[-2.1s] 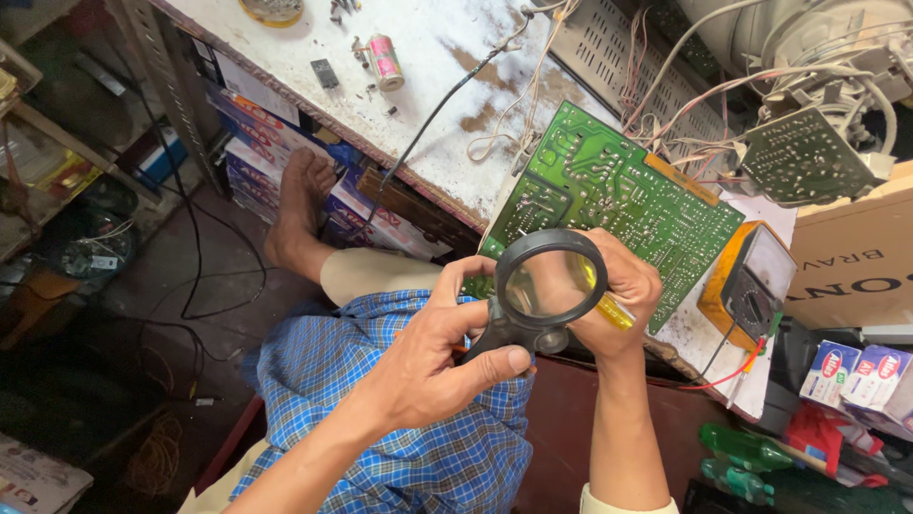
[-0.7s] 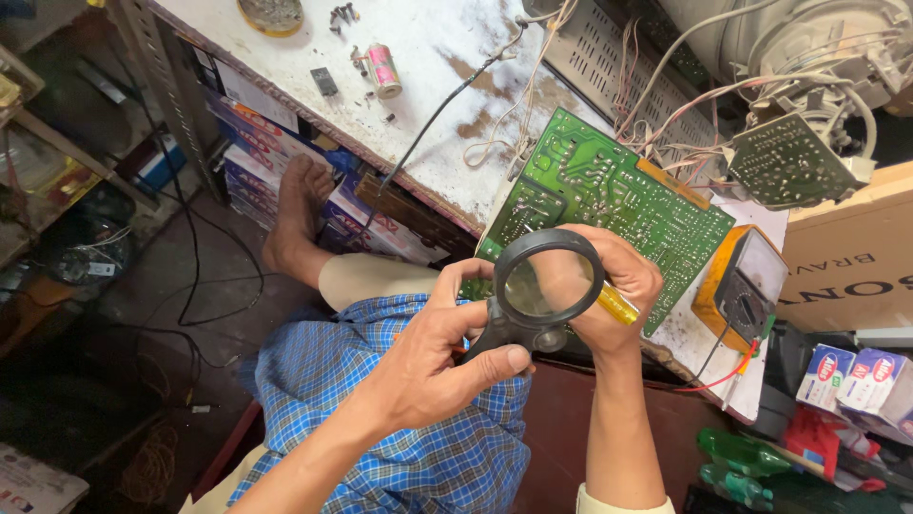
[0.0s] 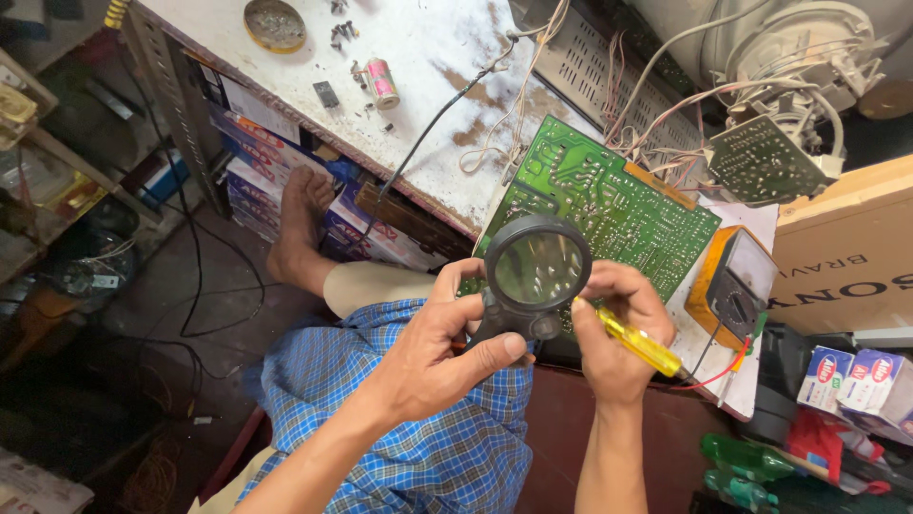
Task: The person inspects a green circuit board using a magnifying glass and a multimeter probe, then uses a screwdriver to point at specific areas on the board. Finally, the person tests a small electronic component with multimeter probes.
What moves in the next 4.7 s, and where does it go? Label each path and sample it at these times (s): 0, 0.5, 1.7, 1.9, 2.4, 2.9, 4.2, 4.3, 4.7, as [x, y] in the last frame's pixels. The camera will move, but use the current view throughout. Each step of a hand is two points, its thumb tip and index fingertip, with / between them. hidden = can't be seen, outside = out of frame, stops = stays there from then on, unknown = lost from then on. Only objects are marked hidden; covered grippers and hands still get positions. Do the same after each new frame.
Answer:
yellow screwdriver: [625, 336] [590, 297] [562, 284] [562, 283] [561, 282] [561, 282] [561, 282] [568, 277] [566, 275]
right hand: [576, 299]/[589, 284] [547, 258]/[558, 246] [532, 258]/[556, 233] [533, 260]/[555, 233] [532, 259]/[556, 233] [535, 257]/[557, 233] [538, 256]/[559, 231] [545, 251]/[564, 227] [543, 246]/[563, 223]

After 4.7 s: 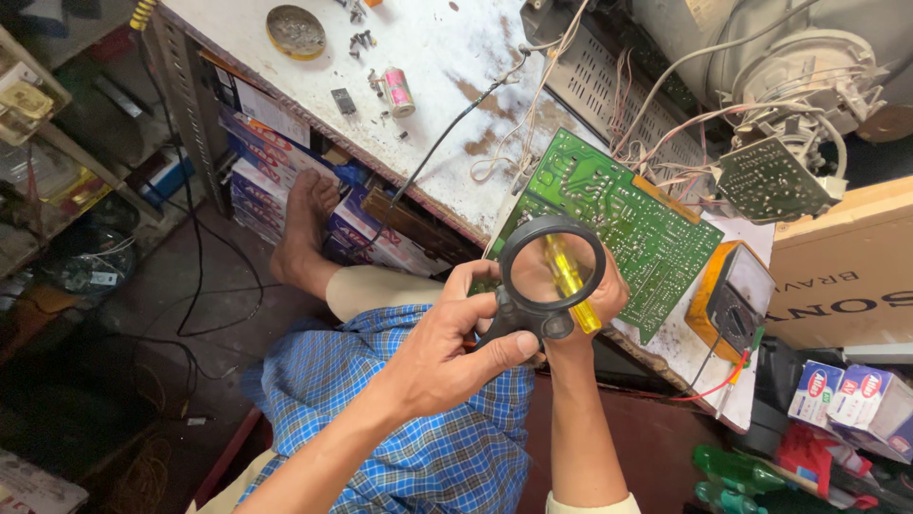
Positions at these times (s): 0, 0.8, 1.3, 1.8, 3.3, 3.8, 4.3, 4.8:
black magnifying glass: [535, 300] [540, 306] [421, 276] [367, 276] [424, 250] [419, 251] [414, 255] [407, 252]
yellow screwdriver: [571, 286] [606, 318] [533, 401] [543, 390] [569, 276] [582, 289] [547, 332] [610, 338]
orange toothbrush: hidden hidden hidden [521, 334] [551, 229] [564, 240] [531, 281] [601, 281]
left hand: [529, 350]/[528, 324] [532, 353]/[531, 326] [426, 294]/[467, 301] [395, 294]/[417, 289] [465, 293]/[450, 279] [463, 290]/[448, 276] [459, 292]/[443, 278] [454, 292]/[439, 275]
right hand: [549, 257]/[569, 234] [572, 266]/[582, 255] [493, 357]/[482, 337] [505, 356]/[504, 328] [538, 265]/[540, 277] [548, 277]/[548, 291] [545, 299]/[543, 313] [594, 308]/[596, 313]

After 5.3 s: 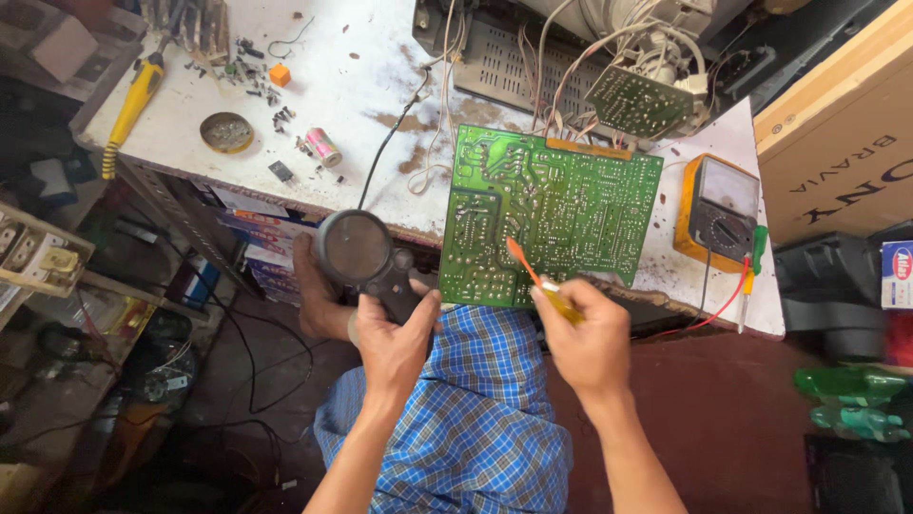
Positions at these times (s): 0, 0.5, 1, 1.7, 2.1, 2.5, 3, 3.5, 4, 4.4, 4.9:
black magnifying glass: [379, 278] [255, 454] [308, 438] [496, 376] [351, 394] [355, 396] [319, 405] [470, 290] [482, 271] [474, 269] [456, 299]
yellow screwdriver: [561, 303] [617, 358] [630, 370] [666, 384] [628, 398] [711, 311] [685, 226] [665, 223] [663, 227] [655, 242] [655, 242]
orange toothbrush: [528, 267] [577, 317] [588, 325] [619, 326] [581, 382] [688, 287] [644, 261] stops
left hand: [435, 291]/[417, 287] [509, 441]/[475, 409] [530, 452]/[493, 408] [544, 484]/[509, 426] [431, 428]/[413, 405] [405, 429]/[394, 415] [365, 437]/[350, 413] [486, 331]/[478, 303] [496, 308]/[492, 285] [490, 307]/[487, 284] [462, 339]/[455, 315]
right hand: [544, 290]/[550, 302] [584, 346]/[589, 335] [595, 355]/[602, 344] [631, 380]/[627, 373] [598, 405]/[590, 411] [685, 310]/[677, 323] [677, 232]/[686, 240] [665, 234]/[677, 231] [669, 248]/[675, 245] [653, 337]/[642, 323] [539, 369]/[549, 371]

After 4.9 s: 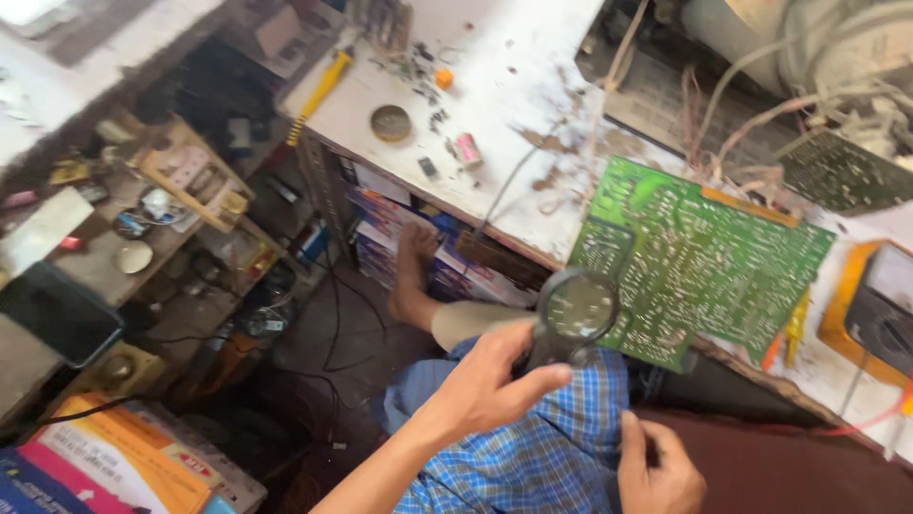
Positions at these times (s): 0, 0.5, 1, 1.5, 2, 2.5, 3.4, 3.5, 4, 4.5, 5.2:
black magnifying glass: [565, 331] [541, 451] outside stops
small electronic component: hidden hidden hidden hidden hidden [623, 455] [664, 436] [659, 433] [675, 442] [664, 463] [672, 463]
left hand: [563, 373]/[557, 346] [518, 494]/[505, 479] [521, 467]/[505, 436] [466, 187]/[464, 197] [500, 283]/[494, 283] [606, 453]/[611, 440] [655, 428]/[659, 433] [650, 422]/[655, 427] [657, 434]/[661, 439] [645, 453]/[656, 455] [658, 460]/[660, 458]
right hand: [620, 422]/[628, 427] [644, 428]/[650, 405] [694, 459]/[688, 448] [714, 485]/[718, 478] [717, 504]/[712, 487] [634, 469]/[638, 457] [719, 469]/[703, 464] [733, 470]/[709, 464] [693, 462]/[693, 451] [664, 467]/[668, 474] [675, 472]/[678, 477]

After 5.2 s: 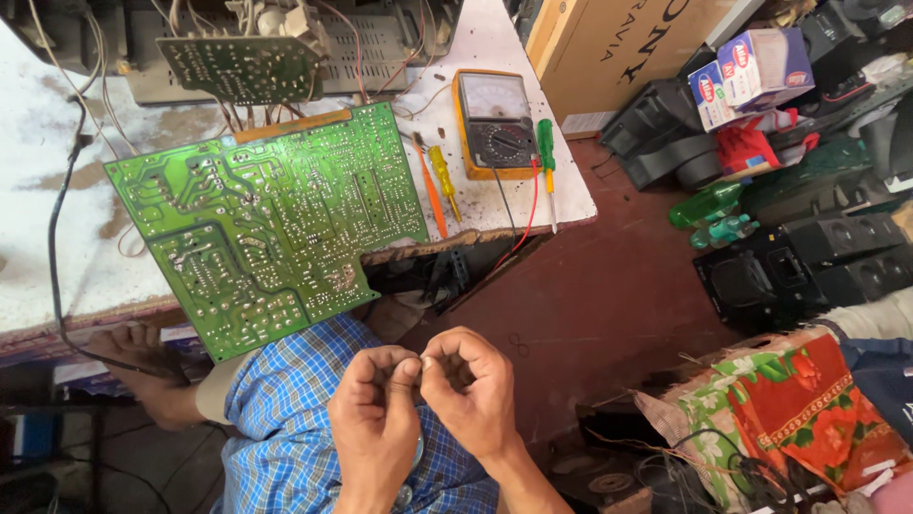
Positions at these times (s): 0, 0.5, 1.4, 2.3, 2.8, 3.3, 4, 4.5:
small electronic component: [421, 358] [381, 361] [428, 364] [377, 369] [451, 370] stops
red multimeter probe: hidden hidden [600, 349] [722, 347] [508, 398] [525, 388] [504, 374] [486, 399]
black multimeter probe: hidden hidden [644, 309] [349, 359] [425, 342] [507, 339] [519, 344] [472, 374]
left hand: [411, 364]/[410, 362] [367, 369]/[368, 368] [417, 372]/[425, 361] [371, 373]/[373, 372] [441, 368]/[446, 370] [442, 365]/[447, 361] [437, 368]/[441, 366] [437, 361]/[438, 360]
right hand: [427, 362]/[429, 366] [521, 263]/[483, 251] [623, 326]/[607, 307] [755, 331]/[772, 290] [465, 400]/[465, 354] [490, 377]/[478, 371] [471, 371]/[468, 360] [467, 396]/[465, 375]

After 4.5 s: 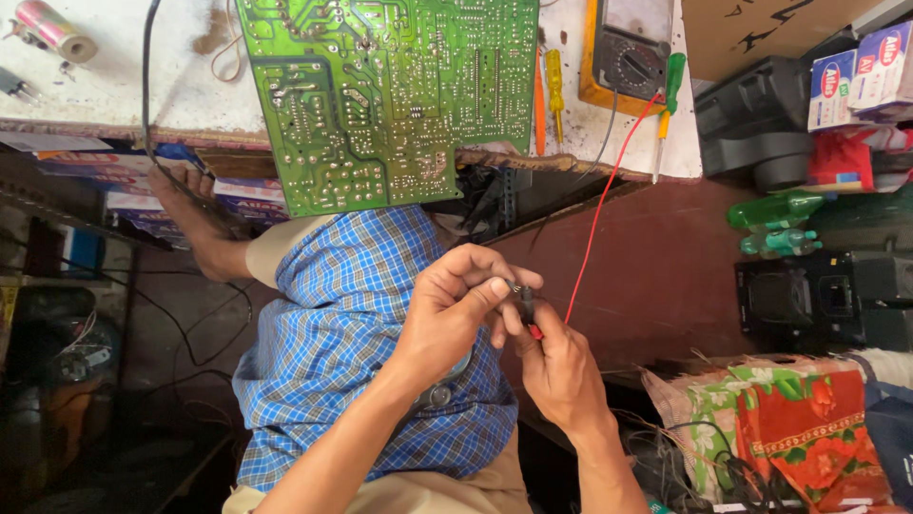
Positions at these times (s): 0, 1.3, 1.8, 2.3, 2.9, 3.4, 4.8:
red multimeter probe: [535, 331] [585, 329] [535, 302] [531, 300] [530, 300] [530, 296] [534, 289]
black multimeter probe: [526, 304] [518, 292] [517, 293] [515, 298] [512, 298] [516, 296] [554, 265]
right hand: [517, 323]/[518, 303] [581, 327]/[585, 279] [535, 311]/[545, 291] [534, 310]/[542, 288] [536, 308]/[544, 286] [534, 308]/[542, 286] [551, 293]/[531, 311]

